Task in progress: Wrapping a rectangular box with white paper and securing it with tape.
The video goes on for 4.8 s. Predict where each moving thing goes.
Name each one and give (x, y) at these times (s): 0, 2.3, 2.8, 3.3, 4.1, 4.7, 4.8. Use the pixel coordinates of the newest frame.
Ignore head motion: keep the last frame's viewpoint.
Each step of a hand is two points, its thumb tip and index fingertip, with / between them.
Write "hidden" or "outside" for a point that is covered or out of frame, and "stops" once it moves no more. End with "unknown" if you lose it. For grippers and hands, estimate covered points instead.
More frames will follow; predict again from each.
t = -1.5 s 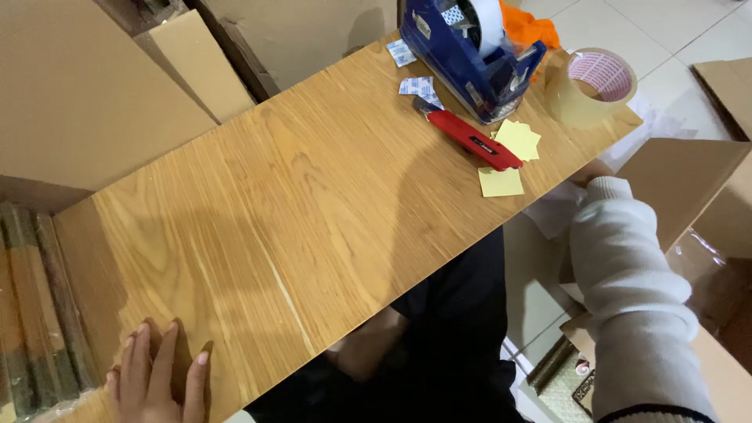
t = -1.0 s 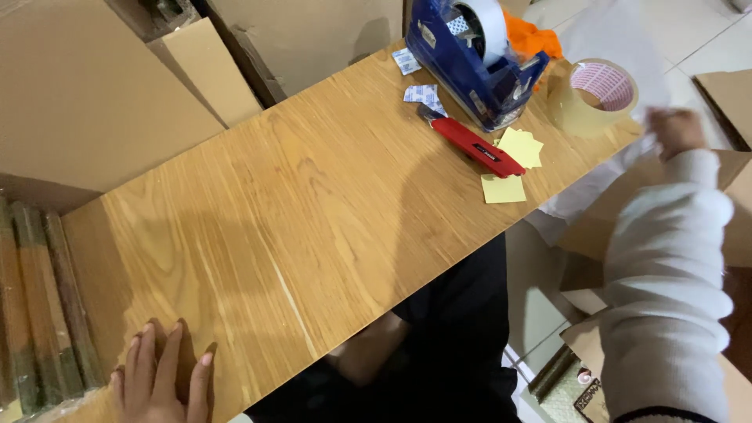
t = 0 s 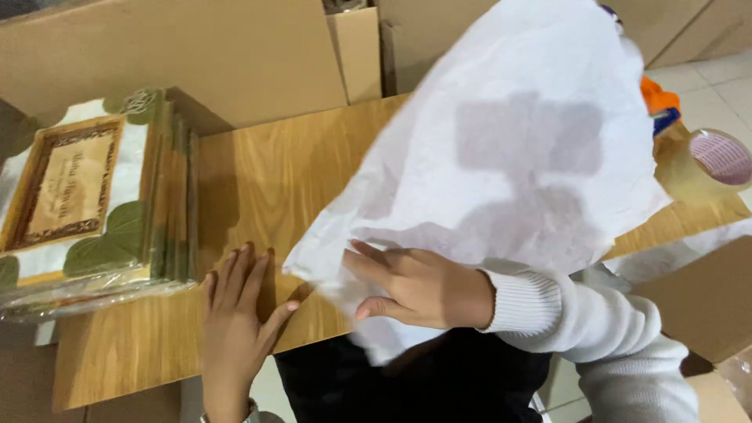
white wrapping paper sheet: (493, 176) (405, 225) (405, 225) (405, 225) (405, 225) (403, 205) (402, 210)
right hand: (361, 318)/(349, 260) (534, 333)/(536, 336) unknown

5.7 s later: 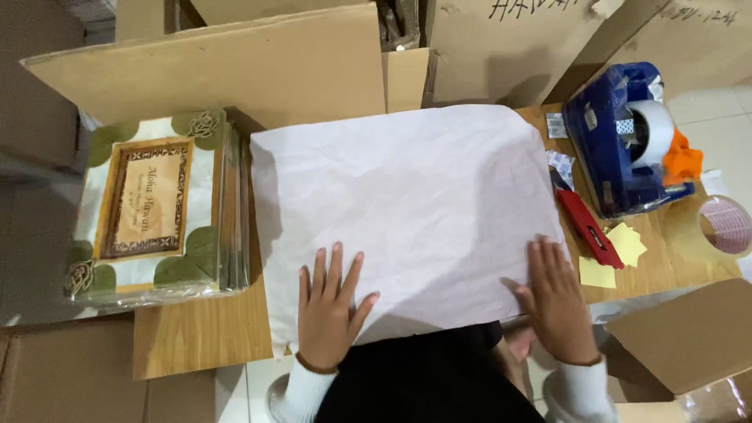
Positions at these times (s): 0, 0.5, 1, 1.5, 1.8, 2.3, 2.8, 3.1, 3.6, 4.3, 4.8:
white wrapping paper sheet: (405, 223) (410, 242) (411, 242) (405, 244) (416, 239) (408, 268) (405, 285) (401, 269) (408, 242) stops
Aloha Hawaii photo frame with green leaf corners: (147, 200) (147, 200) (147, 200) (147, 200) (147, 200) (147, 200) (162, 196) (232, 186) (416, 308) (386, 217) (419, 214)
left hand: (378, 296)/(362, 255) (379, 313)/(362, 273) (377, 314)/(360, 273) (378, 311)/(359, 270) (380, 313)/(358, 273) (378, 315)/(357, 277) (378, 317)/(356, 279) (378, 318)/(357, 277) (312, 320)/(333, 280) (372, 325)/(351, 304) (350, 295)/(337, 253)
right hand: (516, 290)/(529, 246) (485, 207)/(475, 167) (506, 142)/(515, 119) (459, 192)/(448, 155) (481, 148)/(476, 102) (225, 204)/(250, 211) (224, 197)/(246, 195) (309, 173)/(312, 157) (413, 230)/(403, 228) (438, 252)/(446, 207) (459, 219)/(449, 190)

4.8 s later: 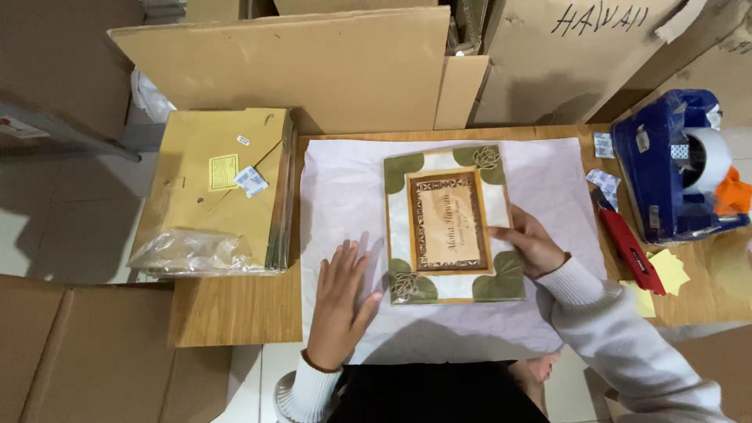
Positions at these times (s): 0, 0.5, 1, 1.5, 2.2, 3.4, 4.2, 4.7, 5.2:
Aloha Hawaii photo frame with green leaf corners: (450, 223) (444, 228) (446, 236) (447, 241) stops
left hand: (378, 294)/(369, 252) (388, 291)/(383, 255) (396, 293)/(393, 260) (397, 299)/(396, 269) (399, 314)/(398, 283) (388, 329)/(394, 315) (364, 323)/(361, 314) (330, 325)/(330, 315) (458, 343)/(455, 275)
right hand: (490, 232)/(480, 203) (491, 240)/(503, 198) (494, 248)/(503, 204) (494, 249)/(497, 211) (527, 251)/(535, 223) (551, 348)/(547, 313) (584, 313)/(581, 304) (584, 306)/(591, 300) (586, 315)/(588, 308)

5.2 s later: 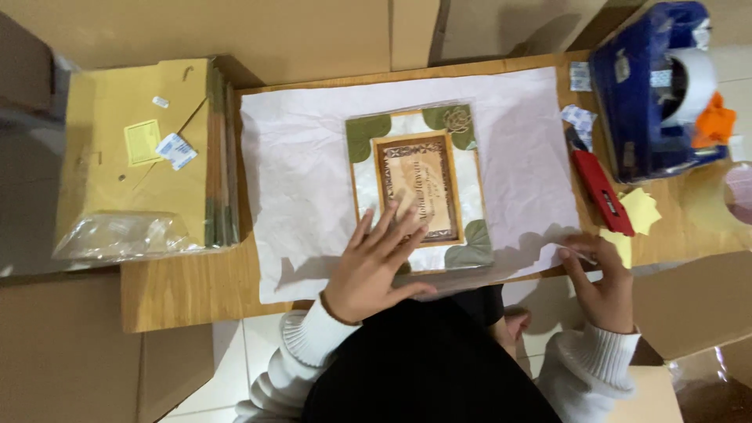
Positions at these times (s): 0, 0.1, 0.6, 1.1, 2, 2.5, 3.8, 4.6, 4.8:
left hand: (431, 293)/(425, 223) (438, 298)/(433, 226) (411, 324)/(423, 273) (388, 282)/(382, 281) (354, 287)/(337, 284) (303, 284)/(294, 281) (445, 295)/(449, 259) (442, 286)/(448, 257) (442, 285)/(449, 257)
right hand: (565, 252)/(567, 244) (569, 256)/(570, 249) (567, 253)/(569, 248) (535, 282)/(563, 246) (483, 269)/(487, 263) (483, 270)/(490, 267) (548, 253)/(548, 248) (589, 247)/(592, 246) (576, 236)/(589, 235)

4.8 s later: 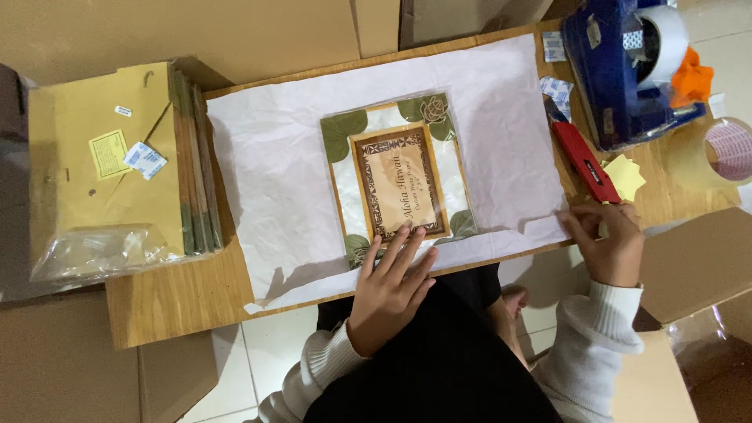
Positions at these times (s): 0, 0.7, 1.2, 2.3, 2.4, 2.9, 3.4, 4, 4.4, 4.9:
left hand: (434, 277)/(438, 249) (439, 273)/(442, 247) (440, 275)/(443, 248) (442, 275)/(442, 252) (436, 275)/(436, 251) (376, 296)/(361, 266) (323, 314)/(304, 289) (348, 309)/(318, 289) (341, 310)/(309, 286) (277, 309)/(259, 298)
right hand: (564, 215)/(577, 213) (482, 280)/(485, 246) (518, 270)/(522, 241) (453, 286)/(449, 256) (435, 286)/(432, 253) (432, 279)/(426, 252) stops

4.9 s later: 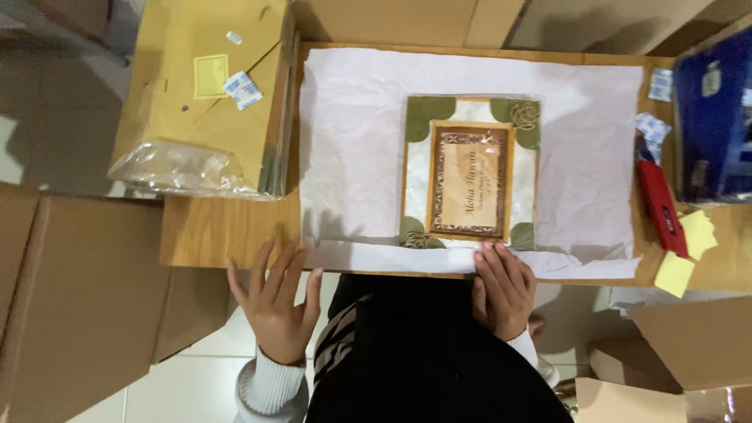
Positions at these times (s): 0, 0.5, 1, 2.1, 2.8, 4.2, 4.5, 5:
white wrapping paper sheet: (470, 165) (469, 174) (469, 181) (461, 183) stops
left hand: (325, 266)/(311, 250) (485, 86)/(507, 59) (460, 103)/(459, 103) (481, 134)/(479, 108) (417, 98)/(418, 96) (457, 135)/(467, 114) (454, 134)/(472, 106) (459, 128)/(464, 106)
right hand: (479, 277)/(476, 255) (488, 276)/(478, 258) (491, 275)/(482, 257) (527, 97)/(523, 97) (552, 99)/(559, 99) (624, 109)/(626, 107) (597, 132)/(597, 100) (545, 137)/(520, 98)

